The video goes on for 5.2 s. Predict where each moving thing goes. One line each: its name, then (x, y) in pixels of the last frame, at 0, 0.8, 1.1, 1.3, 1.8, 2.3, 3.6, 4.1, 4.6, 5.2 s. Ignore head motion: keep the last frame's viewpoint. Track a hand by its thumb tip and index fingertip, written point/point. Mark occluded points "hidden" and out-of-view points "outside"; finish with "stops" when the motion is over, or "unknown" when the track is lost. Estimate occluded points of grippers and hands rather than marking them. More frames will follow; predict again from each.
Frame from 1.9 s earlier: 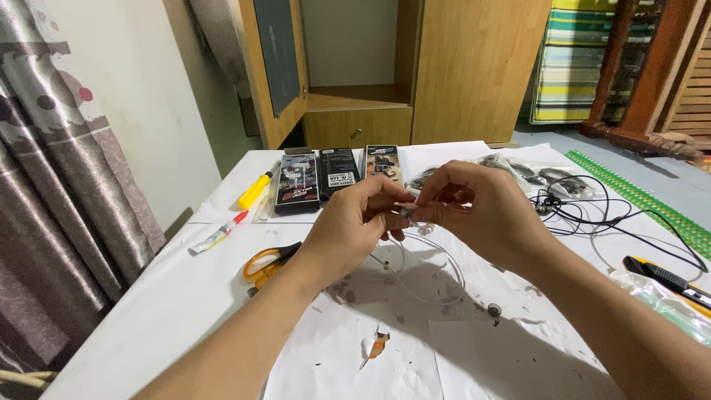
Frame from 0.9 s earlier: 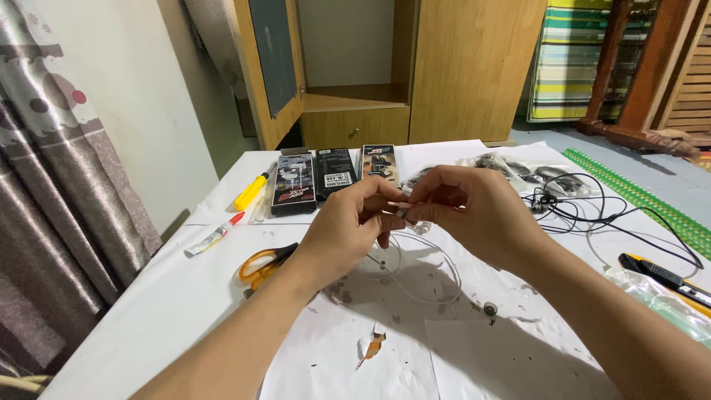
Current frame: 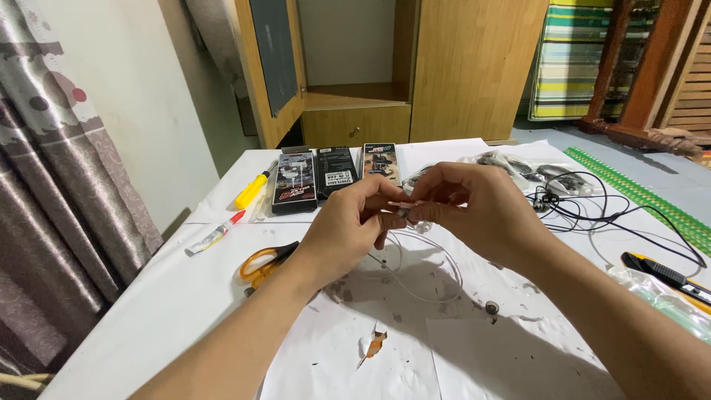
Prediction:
left hand: (402, 216)/(405, 204) (396, 216)/(407, 206) (390, 215)/(405, 203) (390, 215)/(407, 203) (391, 219)/(406, 205) (387, 218)/(410, 205) (392, 216)/(407, 205) (397, 210)/(404, 194) (400, 212)/(404, 198) (402, 215)/(407, 200)

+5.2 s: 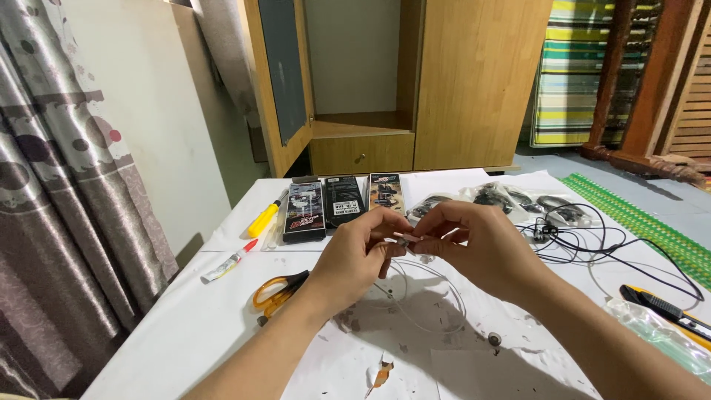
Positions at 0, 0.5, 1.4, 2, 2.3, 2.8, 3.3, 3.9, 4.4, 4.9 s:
white wired earphones: (401, 242) (401, 245) (408, 245) (405, 245) (408, 247) (409, 247) (410, 244) (410, 234) stops
pink tweezers: (411, 238) (412, 239) (439, 241) (441, 239) (438, 241) (437, 241) (425, 239) (425, 229) (425, 225) (437, 246)
left hand: (406, 246)/(411, 232) (400, 246)/(410, 234) (392, 242)/(412, 233) (390, 235)/(408, 230) (396, 242)/(411, 229) (406, 255)/(405, 226) (416, 260)/(404, 221) (413, 243)/(408, 224) (416, 234)/(414, 222) (409, 238)/(398, 214)
right hand: (415, 250)/(416, 236) (415, 254)/(416, 238) (416, 259)/(416, 232) (421, 260)/(420, 231) (418, 260)/(416, 232) (419, 258)/(417, 232) (421, 251)/(422, 234) (426, 238)/(420, 226) (425, 237)/(417, 222) (425, 241)/(414, 232)

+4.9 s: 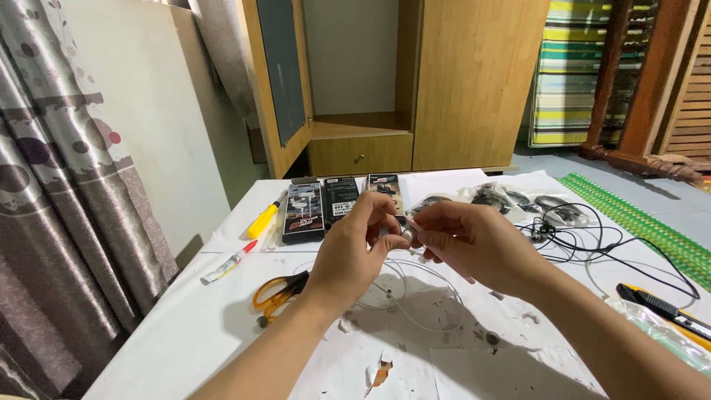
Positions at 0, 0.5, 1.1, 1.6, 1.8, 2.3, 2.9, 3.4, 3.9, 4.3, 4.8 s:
pink tweezers: (434, 247) (438, 250) (419, 225) (417, 225) (417, 226) (416, 227) (418, 230) (420, 231) (422, 232) stops
left hand: (406, 239)/(396, 215) (404, 231)/(394, 211) (397, 224)/(399, 219) (401, 227)/(403, 223) (404, 228)/(409, 224) (410, 235)/(404, 226) (407, 232)/(411, 230) (410, 234)/(405, 228) stops

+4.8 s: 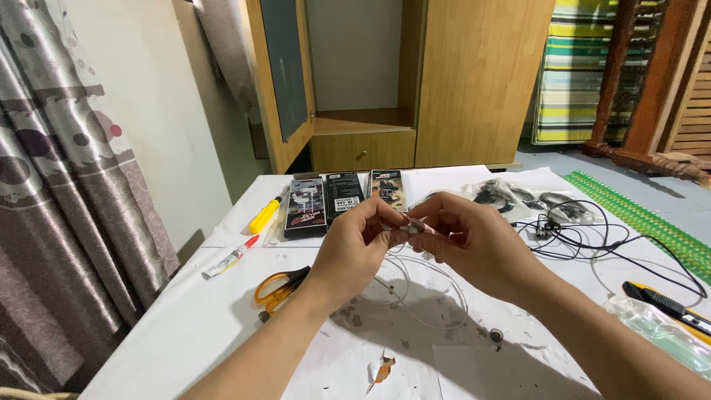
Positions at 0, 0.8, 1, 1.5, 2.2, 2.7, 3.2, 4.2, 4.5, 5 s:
pink tweezers: (429, 229) (447, 269) (446, 272) (444, 263) (436, 264) stops

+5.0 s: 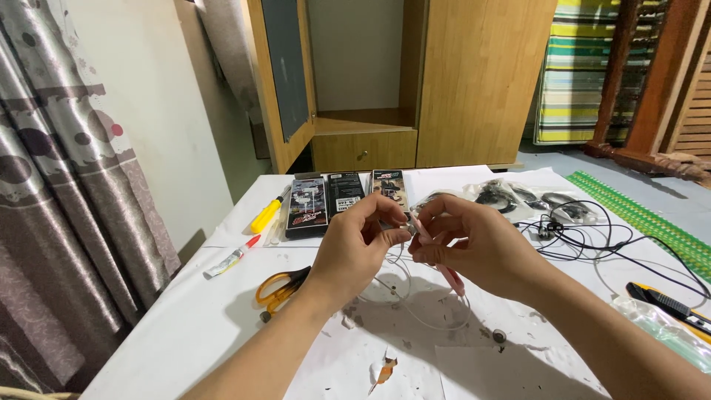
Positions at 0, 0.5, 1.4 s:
pink tweezers: (440, 262) (440, 246) (433, 224)
right hand: (413, 256)/(417, 231) (416, 239)/(419, 231) (422, 229)/(427, 241)

